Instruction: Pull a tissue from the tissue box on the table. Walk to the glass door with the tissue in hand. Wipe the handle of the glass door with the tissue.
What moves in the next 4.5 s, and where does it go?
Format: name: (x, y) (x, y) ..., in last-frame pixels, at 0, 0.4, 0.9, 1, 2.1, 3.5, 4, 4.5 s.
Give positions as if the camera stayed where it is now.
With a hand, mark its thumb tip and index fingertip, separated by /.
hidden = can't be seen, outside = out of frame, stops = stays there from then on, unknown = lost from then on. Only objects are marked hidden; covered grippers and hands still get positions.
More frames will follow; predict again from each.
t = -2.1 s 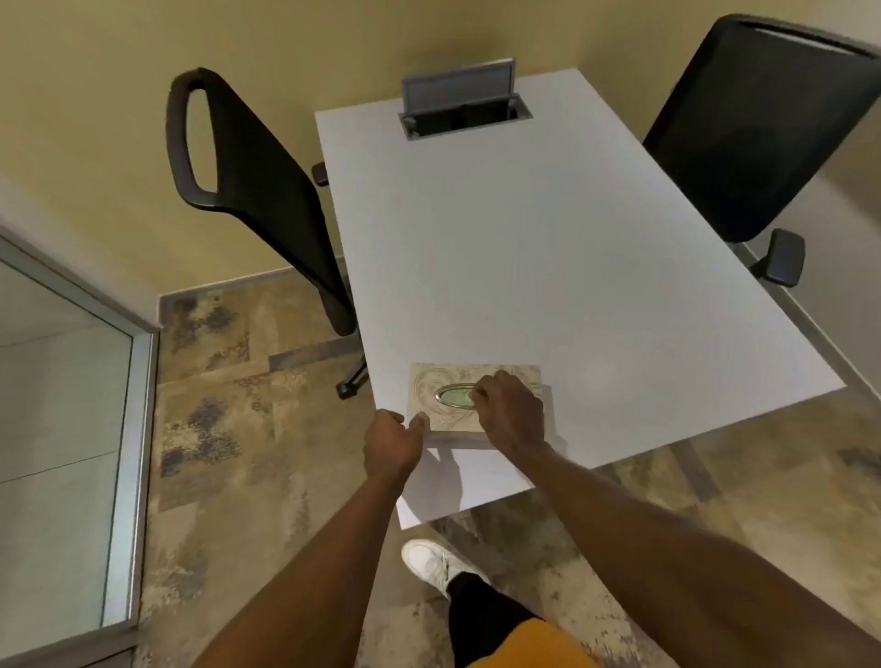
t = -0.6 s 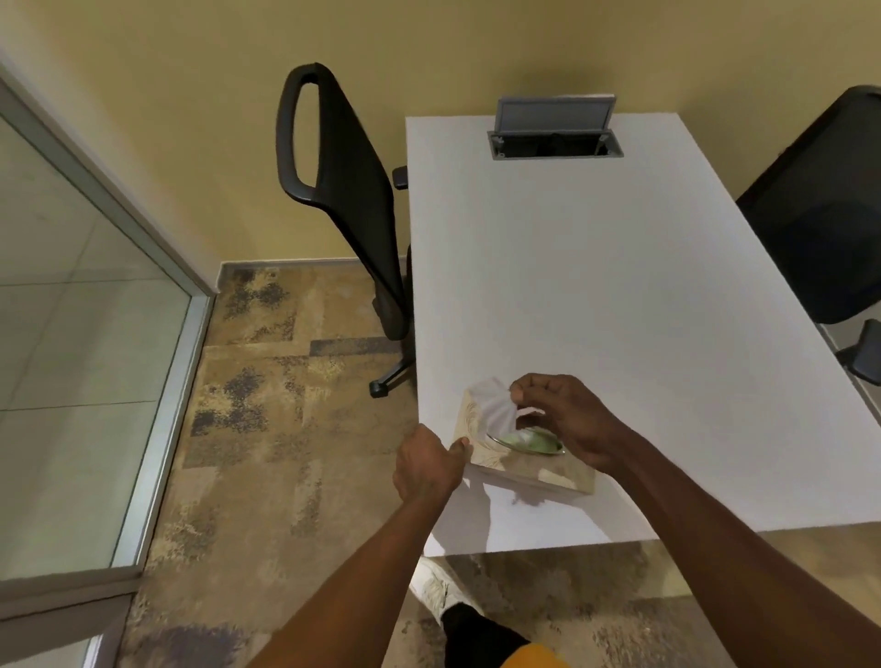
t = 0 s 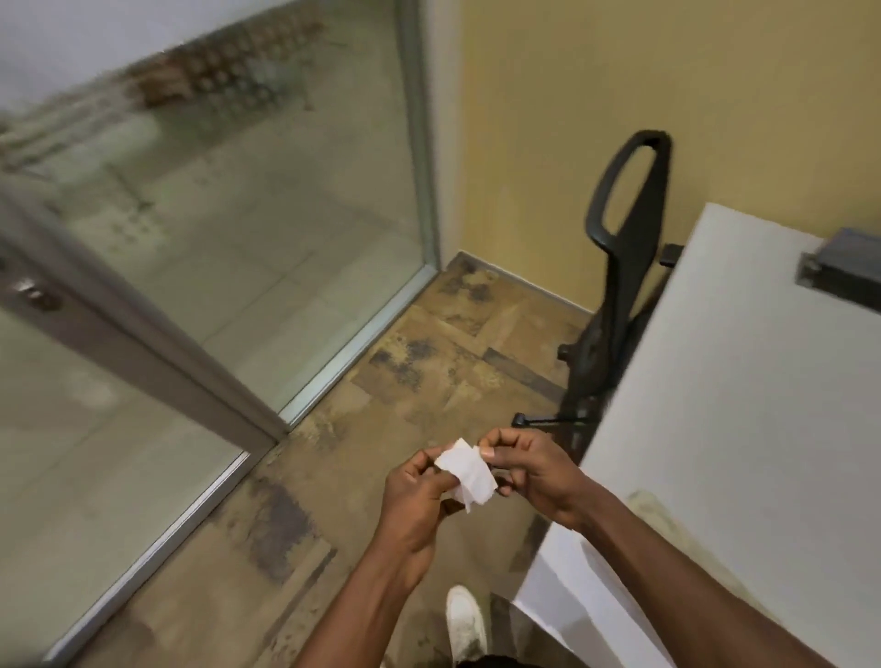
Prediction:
white tissue: (467, 472) (328, 480) (171, 466) (143, 452) (38, 250) outside outside outside
left hand: (461, 474)/(466, 453) (312, 478)/(308, 480) (154, 460)/(155, 464) (130, 449)/(129, 455) outside outside outside outside
right hand: (479, 453)/(478, 457) (326, 459)/(325, 476) (161, 441)/(166, 447) (133, 422)/(144, 431) (42, 233)/(53, 240) outside outside outside

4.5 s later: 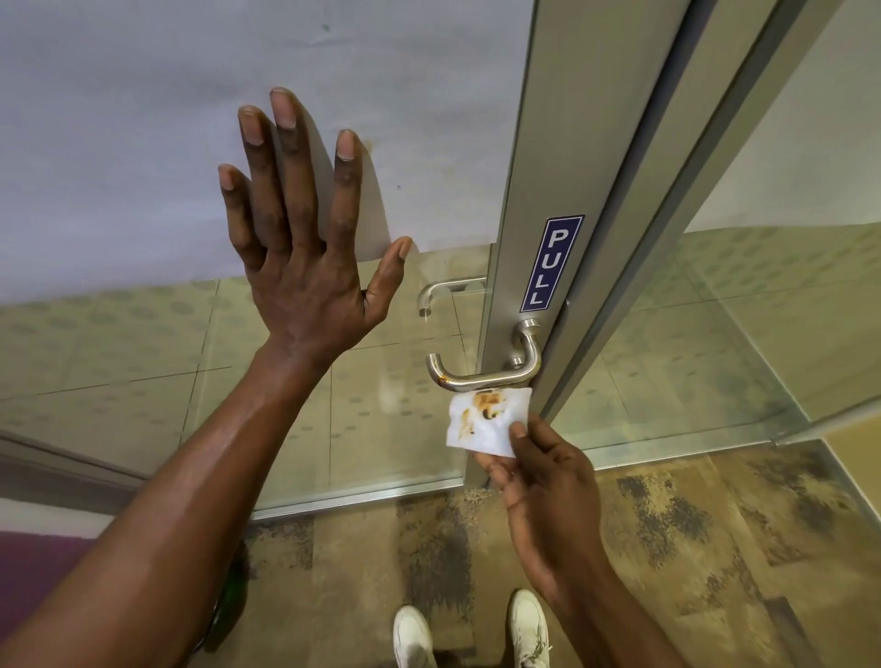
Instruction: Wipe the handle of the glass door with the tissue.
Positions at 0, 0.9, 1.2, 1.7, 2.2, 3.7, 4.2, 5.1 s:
white tissue: (487, 419) (425, 364) (461, 383) (527, 354) (492, 391) (475, 434) (473, 451) (544, 346)
left hand: (390, 230)/(325, 137) (391, 225)/(326, 130) (390, 226)/(322, 131) (391, 226)/(322, 138) (390, 224)/(320, 134) (444, 433)/(439, 428) (436, 436)/(447, 437) (411, 318)/(390, 274)
right hand: (512, 426)/(501, 404) (443, 421)/(427, 363) (487, 436)/(464, 383) (532, 401)/(551, 348) (509, 403)/(495, 386) (511, 434)/(498, 426) (534, 440)/(508, 445) (571, 364)/(568, 346)

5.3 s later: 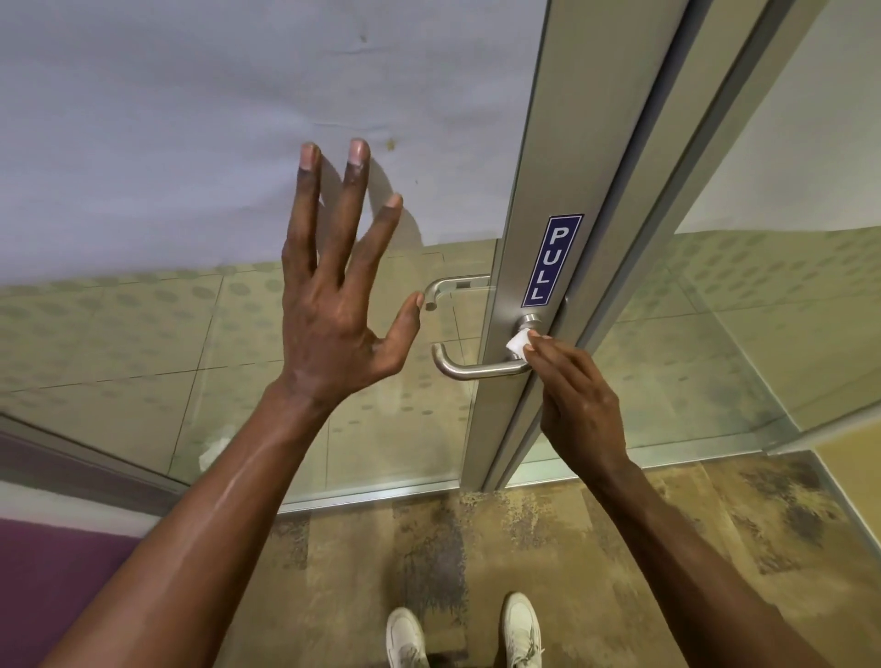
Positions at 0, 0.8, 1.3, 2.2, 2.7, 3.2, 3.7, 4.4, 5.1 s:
white tissue: (522, 344) (518, 347) (459, 379) (517, 370) (521, 363) (438, 368) (473, 364) (519, 358) (540, 345)
left hand: (409, 276)/(373, 195) (392, 270)/(355, 181) stops
right hand: (546, 379)/(530, 346) (562, 366)/(520, 339) (467, 383)/(470, 366) (545, 365)/(517, 343) (552, 366)/(515, 341) (452, 376)/(441, 377) (445, 366)/(441, 371) (546, 379)/(527, 338) (537, 351)/(536, 346)

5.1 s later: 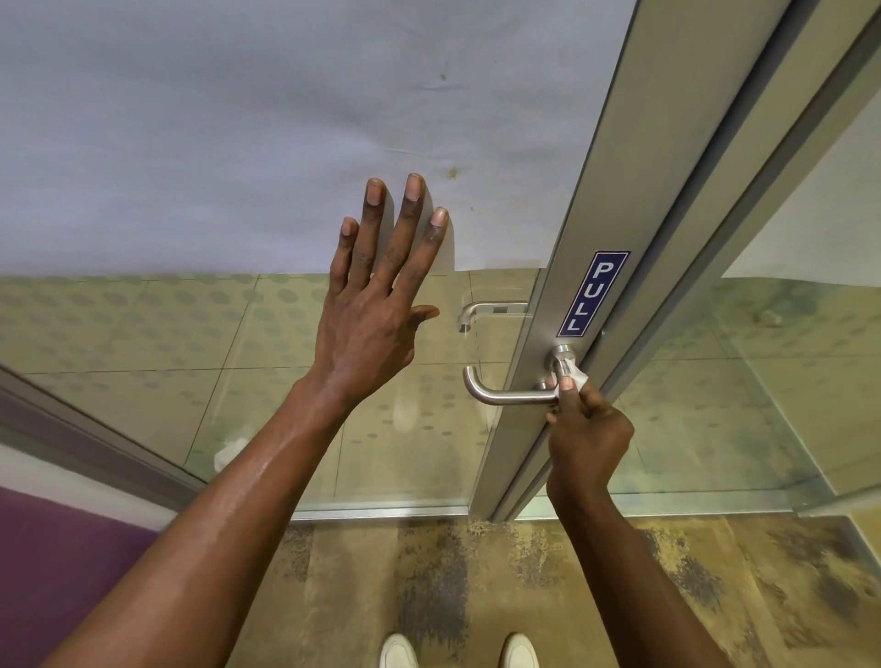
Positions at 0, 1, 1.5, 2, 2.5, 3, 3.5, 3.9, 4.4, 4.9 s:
white tissue: (573, 376) (473, 382) (475, 373) (460, 386) (513, 408) (543, 393) (574, 377) (559, 387) (476, 468) (362, 497)
left hand: (428, 292)/(413, 201) (425, 292)/(411, 205) (426, 291)/(413, 210) (425, 294)/(418, 210) (427, 292)/(414, 205) (426, 292)/(415, 207) (426, 292)/(418, 208) (427, 295)/(414, 207) (430, 405)/(413, 359) (362, 498)/(357, 513)
right hand: (570, 382)/(568, 377) (469, 407)/(467, 382) (472, 383)/(462, 357) (466, 402)/(451, 375) (508, 420)/(488, 406) (554, 383)/(538, 404) (576, 374)/(576, 387) (559, 384)/(554, 394) (467, 464)/(475, 460) (372, 492)/(365, 484)

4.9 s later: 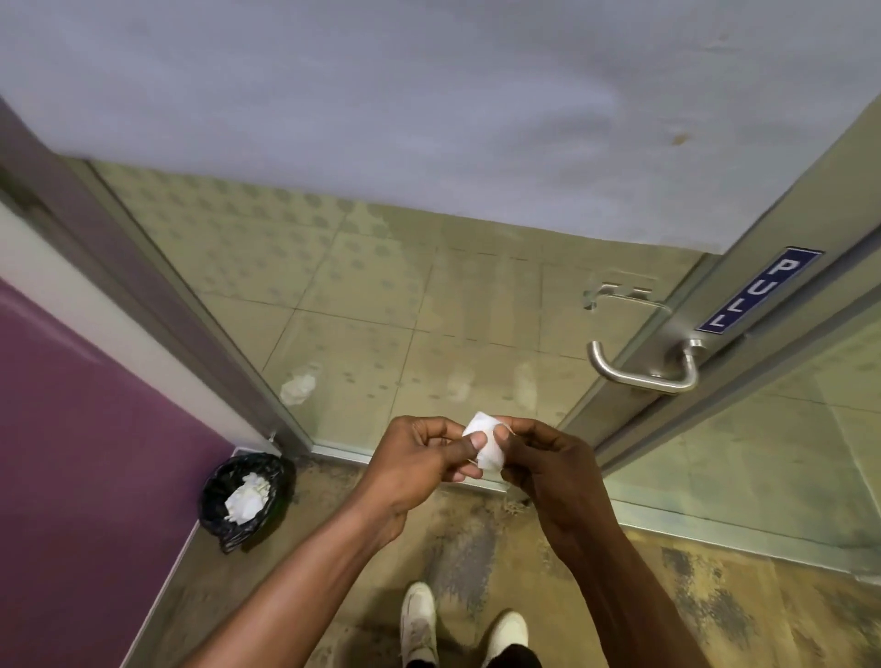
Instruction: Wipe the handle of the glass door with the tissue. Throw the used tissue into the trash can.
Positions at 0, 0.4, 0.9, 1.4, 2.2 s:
white tissue: (486, 439) (447, 446) (417, 457) (267, 504) (181, 482)
left hand: (487, 440)/(479, 452) (436, 444)/(438, 451) (415, 477)/(398, 458) (270, 527)/(252, 519) (118, 569)/(113, 576)
right hand: (497, 437)/(490, 428) (467, 453)/(460, 441) (429, 456)/(432, 454) (279, 510)/(290, 505) (184, 476)/(191, 473)

